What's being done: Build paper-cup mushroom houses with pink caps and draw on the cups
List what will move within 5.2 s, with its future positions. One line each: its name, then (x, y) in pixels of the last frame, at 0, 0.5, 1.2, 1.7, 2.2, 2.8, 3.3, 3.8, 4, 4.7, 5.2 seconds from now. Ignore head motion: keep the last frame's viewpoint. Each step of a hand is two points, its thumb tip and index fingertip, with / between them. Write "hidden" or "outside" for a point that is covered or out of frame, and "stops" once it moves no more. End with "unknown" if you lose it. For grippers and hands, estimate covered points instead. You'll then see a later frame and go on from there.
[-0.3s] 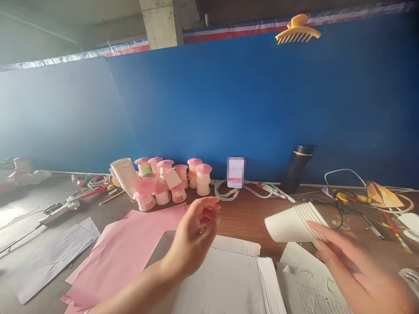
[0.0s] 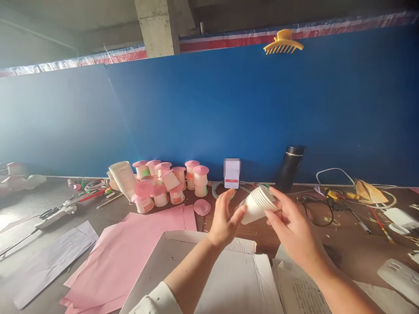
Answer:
short stack of white paper cups: (257, 205) (239, 214) (242, 216) (240, 216) (229, 208) (231, 209) (233, 210) (238, 211) (242, 215) (245, 209) (241, 209)
paper cup with green print: hidden hidden hidden hidden (261, 206) (268, 211) (266, 208) (249, 210) hidden hidden hidden
left hand: (246, 207)/(236, 190) (250, 229)/(236, 202) (245, 232)/(239, 203) (244, 230)/(237, 203) (233, 217)/(226, 198) (234, 219)/(226, 198) (236, 220)/(228, 199) (239, 223)/(233, 200) (244, 226)/(241, 200) (231, 209)/(233, 200) (232, 209)/(230, 197)
right hand: (269, 209)/(269, 189) (253, 219)/(247, 215) (258, 224)/(252, 225) (253, 226)/(250, 225) (272, 212)/(277, 216) (272, 221)/(279, 221) (274, 215)/(280, 216) (256, 223)/(255, 223) (247, 227)/(249, 234) (254, 228)/(252, 228) (255, 225)/(254, 228)

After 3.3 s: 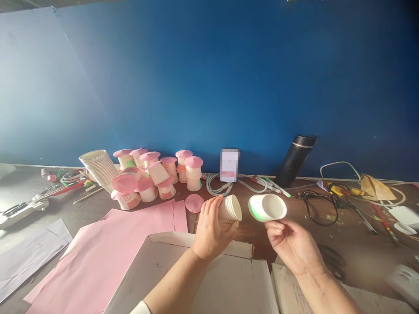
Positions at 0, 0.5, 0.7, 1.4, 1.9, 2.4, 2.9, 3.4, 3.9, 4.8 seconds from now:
short stack of white paper cups: (228, 209) (235, 211) (239, 216) (243, 209) (239, 209) (234, 210) (234, 211) (235, 212) (236, 212) (229, 206)
paper cup with green print: (267, 208) (248, 210) hidden hidden hidden (252, 214) (252, 215) (254, 216) stops
left hand: (231, 221)/(224, 197) (235, 224)/(229, 198) (241, 229)/(239, 200) (227, 211)/(229, 199) (228, 210)/(226, 194) (242, 220)/(210, 190) (243, 224)/(214, 191) (241, 227)/(221, 195) (238, 226)/(226, 200) (237, 221)/(219, 196)
right hand: (276, 217)/(283, 217) (255, 226)/(254, 225) (245, 232)/(246, 238) (252, 231)/(250, 229) (255, 228)/(252, 231) (251, 228)/(250, 232) (251, 228)/(247, 231) (249, 230)/(247, 230) (250, 228)/(257, 239) (259, 230)/(253, 229)

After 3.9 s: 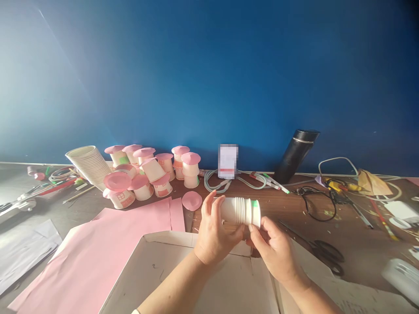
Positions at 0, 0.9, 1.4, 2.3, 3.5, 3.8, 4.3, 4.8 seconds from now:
short stack of white paper cups: (235, 210) (228, 204) (230, 207) (222, 202) (222, 198) (223, 198) (221, 197) (216, 195)
paper cup with green print: (255, 213) (257, 212) (254, 214) (251, 209) (290, 235) (271, 241) (251, 216) (238, 224)
left hand: (237, 224)/(225, 198) (236, 219)/(218, 194) (246, 230)/(225, 195) (229, 213)/(216, 192) (226, 210)/(211, 190) (227, 210)/(211, 190) (225, 209)/(210, 190) (217, 202)/(203, 189)
right hand: (250, 226)/(257, 237) (259, 228)/(253, 227) (258, 228)/(250, 226) (256, 227)/(260, 242) (290, 205)/(277, 222) (275, 211)/(262, 229) (265, 218)/(251, 216) (256, 237)/(234, 233)

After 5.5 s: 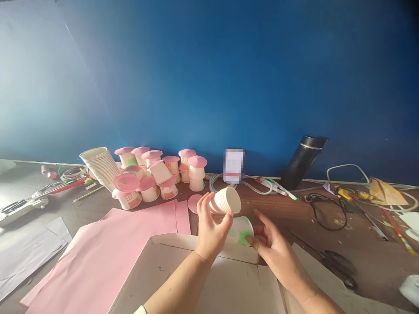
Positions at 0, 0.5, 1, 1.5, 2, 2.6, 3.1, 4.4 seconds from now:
short stack of white paper cups: (225, 201) (232, 204) (236, 206) (232, 203) (229, 202) (240, 215) (238, 215) (279, 210)
paper cup with green print: (240, 231) (244, 232) (241, 233) (242, 232) (267, 214) (275, 213) (274, 214) (261, 217)
pink paper mushroom cap: (194, 203) (194, 203) (194, 203) (194, 203) (194, 203) (194, 203) (194, 203) (203, 204)
left hand: (229, 209)/(214, 194) (236, 215)/(221, 195) (239, 218)/(224, 196) (232, 213)/(222, 194) (229, 204)/(222, 194) (236, 215)/(236, 208) (234, 211)/(236, 213) (201, 200)/(206, 198)
right hand: (249, 233)/(254, 211) (242, 240)/(247, 220) (241, 242)/(243, 222) (242, 242)/(245, 224) (266, 218)/(261, 213) (282, 212)/(260, 206) (279, 218)/(261, 209) (256, 222)/(250, 217)

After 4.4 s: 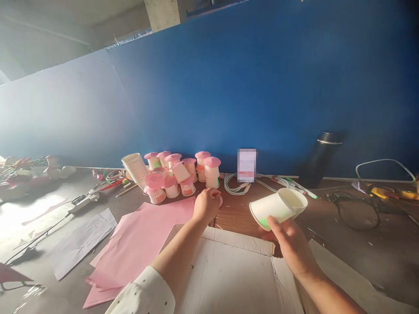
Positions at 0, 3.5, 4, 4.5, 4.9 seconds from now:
paper cup with green print: (272, 210) hidden hidden (297, 222) (241, 207)
pink paper mushroom cap: (218, 200) (231, 209) (232, 207) (226, 199) (219, 193)
left hand: (216, 196)/(221, 194) (228, 217)/(230, 213) (228, 215)/(229, 212) (221, 203)/(225, 209) (215, 192)/(222, 191)

